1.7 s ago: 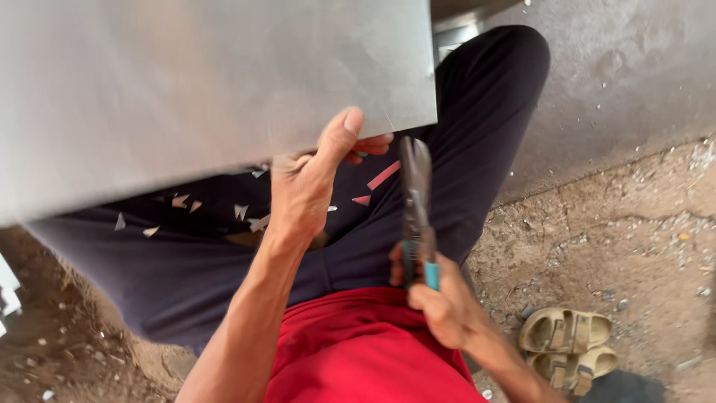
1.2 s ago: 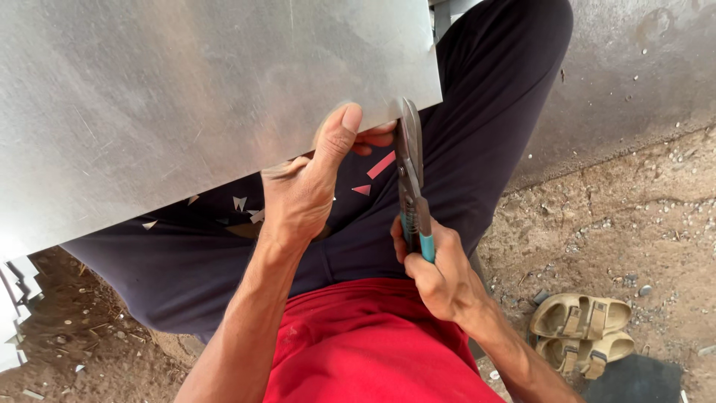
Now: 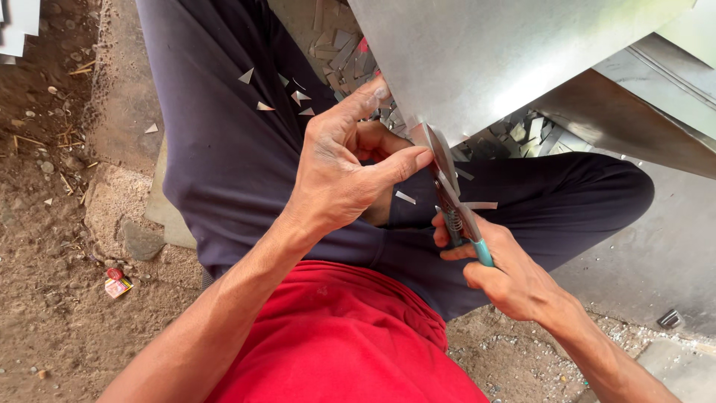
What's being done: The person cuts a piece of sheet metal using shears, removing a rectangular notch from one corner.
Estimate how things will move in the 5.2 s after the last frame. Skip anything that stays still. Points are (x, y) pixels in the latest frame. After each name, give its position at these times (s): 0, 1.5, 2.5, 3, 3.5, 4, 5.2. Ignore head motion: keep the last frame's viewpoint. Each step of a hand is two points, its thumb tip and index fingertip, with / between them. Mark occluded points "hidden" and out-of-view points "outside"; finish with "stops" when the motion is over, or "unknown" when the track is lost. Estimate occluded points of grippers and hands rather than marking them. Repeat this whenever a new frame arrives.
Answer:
tin snips with teal handles: (452, 199) (508, 250) (473, 255) (401, 206) (394, 209) (408, 226) (402, 148)
shiny metal sheet: (492, 50) (602, 127) (596, 36) hidden hidden hidden hidden
left hand: (424, 154)/(404, 69) (575, 206)/(564, 205) (440, 74)/(425, 100) unknown
right hand: (473, 272)/(437, 218) (471, 305)/(469, 255) (445, 303)/(437, 292) (406, 263)/(394, 255) (401, 269)/(388, 258) (424, 288)/(404, 274) (473, 186)/(470, 191)

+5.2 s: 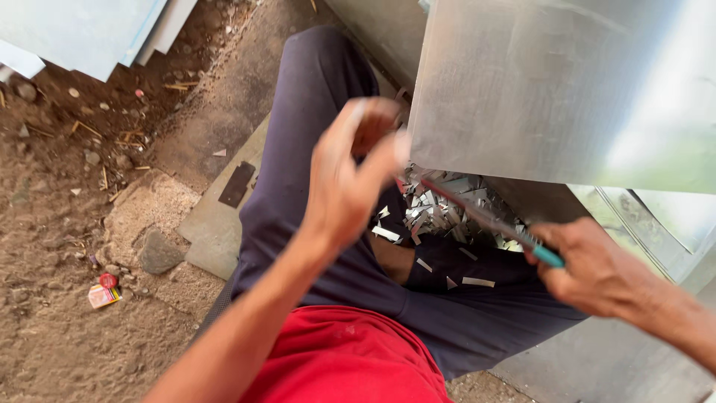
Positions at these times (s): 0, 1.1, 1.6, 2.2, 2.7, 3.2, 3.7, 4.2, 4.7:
tin snips with teal handles: (490, 222) (488, 292) (488, 290) (508, 311) (519, 301) (513, 300) (516, 298) (515, 304) (498, 285)
shiny metal sheet: (571, 90) (565, 204) (551, 216) (521, 168) (510, 130) (505, 140) (502, 137) (496, 136) (566, 183)
left hand: (402, 139)/(388, 133) (570, 246)/(563, 247) (577, 253)/(566, 250) (617, 210)/(555, 238) (611, 268)/(586, 251) (617, 272)/(582, 253) (608, 272)/(579, 251) (621, 271)/(597, 257) (558, 247)/(573, 152)
right hand: (548, 264)/(540, 266) (468, 342)/(457, 313) (469, 331)/(468, 316) (494, 366)/(480, 338) (492, 344)/(487, 316) (486, 344)/(483, 314) (489, 341)/(485, 315) (487, 341)/(477, 318) (498, 349)/(473, 297)

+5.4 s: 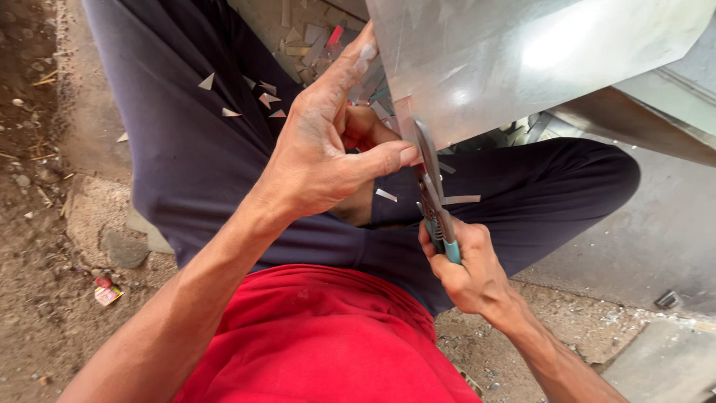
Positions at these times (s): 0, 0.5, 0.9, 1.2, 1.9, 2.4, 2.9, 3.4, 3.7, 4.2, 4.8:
tin snips with teal handles: (433, 193) (429, 194) (468, 253) (489, 249) (504, 207) (477, 230) (478, 232) (470, 225) (470, 266) (467, 266) (467, 272)
shiny metal sheet: (515, 56) (521, 65) (514, 68) (523, 26) (509, 42) (512, 75) (504, 95) (518, 102) (493, 60) (488, 30) (523, 18)
left hand: (406, 153)/(375, 21) (382, 167)/(403, 81) (401, 138)/(410, 121) (539, 158)/(511, 125) (540, 167)/(526, 139) (553, 172)/(534, 146) (531, 192)/(519, 179) (548, 200)/(533, 180) (532, 190)/(521, 149) (512, 144)/(514, 110) (511, 141)/(512, 124)
right hand: (439, 258)/(427, 242) (442, 257)/(432, 243) (448, 306)/(438, 299) (451, 299)/(437, 264) (459, 275)/(454, 239) (448, 296)/(436, 255) (449, 301)/(440, 241) (442, 291)/(431, 269) (457, 320)/(440, 306) stops

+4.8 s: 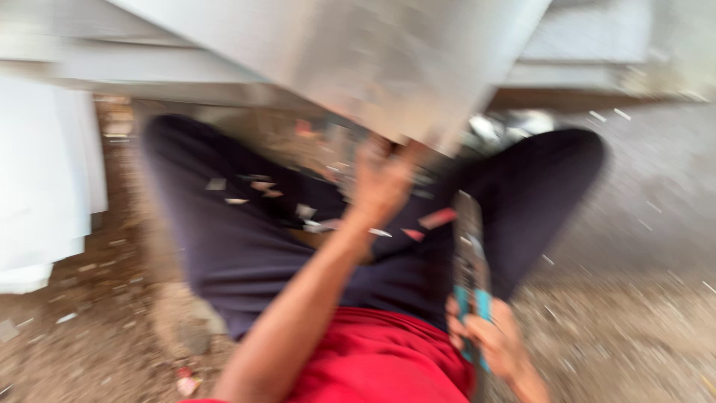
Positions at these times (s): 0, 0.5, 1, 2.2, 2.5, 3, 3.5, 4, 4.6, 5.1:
tin snips with teal handles: (471, 274) (468, 259) (393, 217) (456, 242) (408, 247) (309, 195) (327, 196) (378, 204) (379, 194) (390, 185)
shiny metal sheet: (375, 56) (360, 34) (295, 82) outside outside (193, 61) (246, 76) (235, 113) (247, 123) (217, 114)
left hand: (427, 141)/(424, 128) (398, 107)/(409, 134) (302, 184)/(287, 140) (282, 143)/(309, 129) (83, 126)/(117, 132) (203, 171)/(208, 165) (192, 122)/(217, 158) (310, 138)/(330, 134) (327, 142)/(338, 132) (285, 132)/(293, 132)
right hand: (469, 324)/(452, 314) (463, 306)/(451, 301) (420, 272)/(401, 247) (471, 296)/(460, 295) (425, 299)/(416, 294) (326, 255)/(316, 238) (347, 247)/(345, 247) (367, 278)/(355, 232) (366, 263)/(357, 222) (416, 227)/(422, 221)

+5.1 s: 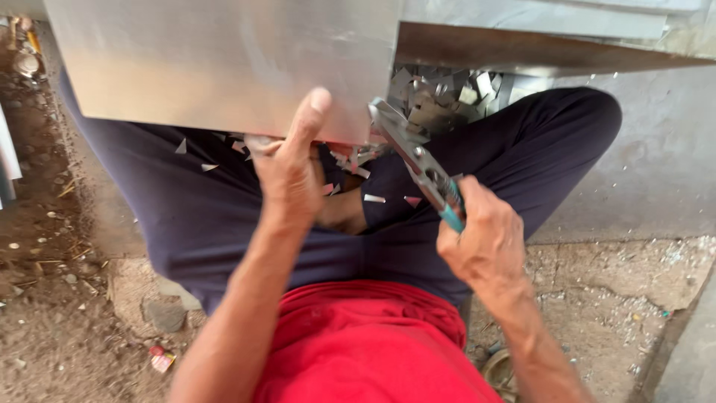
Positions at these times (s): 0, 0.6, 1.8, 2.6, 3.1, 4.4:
tin snips with teal handles: (420, 166) (459, 207) (411, 206) (351, 135) (406, 190) (354, 197)
shiny metal sheet: (229, 62) (214, 50) (296, 59) (210, 47) (260, 49) (410, 45)
left hand: (322, 96)/(327, 97) (333, 132)/(330, 125) (351, 98)/(360, 106) (225, 143)/(190, 89) (316, 151)/(316, 134) (279, 158)/(247, 134)
right hand: (448, 215)/(454, 208) (436, 264)/(425, 254) (412, 271)/(392, 247) (395, 182)/(379, 168) (426, 254)/(420, 243) (391, 257)/(372, 229)

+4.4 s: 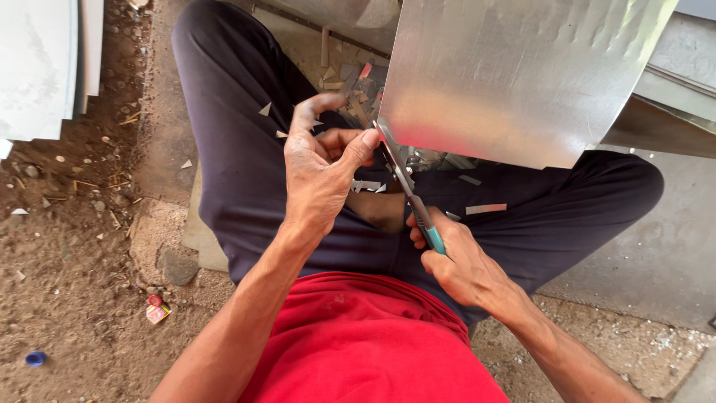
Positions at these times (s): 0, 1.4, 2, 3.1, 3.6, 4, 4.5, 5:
tin snips with teal handles: (409, 193) (429, 204) (428, 212) (391, 182) (388, 178) (442, 219) (478, 216) (470, 211)
shiny metal sheet: (520, 73) outside outside outside outside hidden hidden hidden
matte grey metal sheet: outside outside outside outside outside (338, 26) (370, 79) (350, 56)
left hand: (374, 133)/(344, 102) outside outside (301, 95)/(306, 57) (311, 76)/(307, 81) (367, 95)/(382, 131) (474, 157)/(480, 153) (464, 139)/(449, 125)
right hand: (430, 257)/(414, 227) (432, 259)/(421, 254) (430, 267)/(419, 261) (393, 259)/(374, 232) (399, 241)/(387, 231) (446, 273)/(430, 246) (457, 284)/(445, 236) (484, 266)/(482, 263)

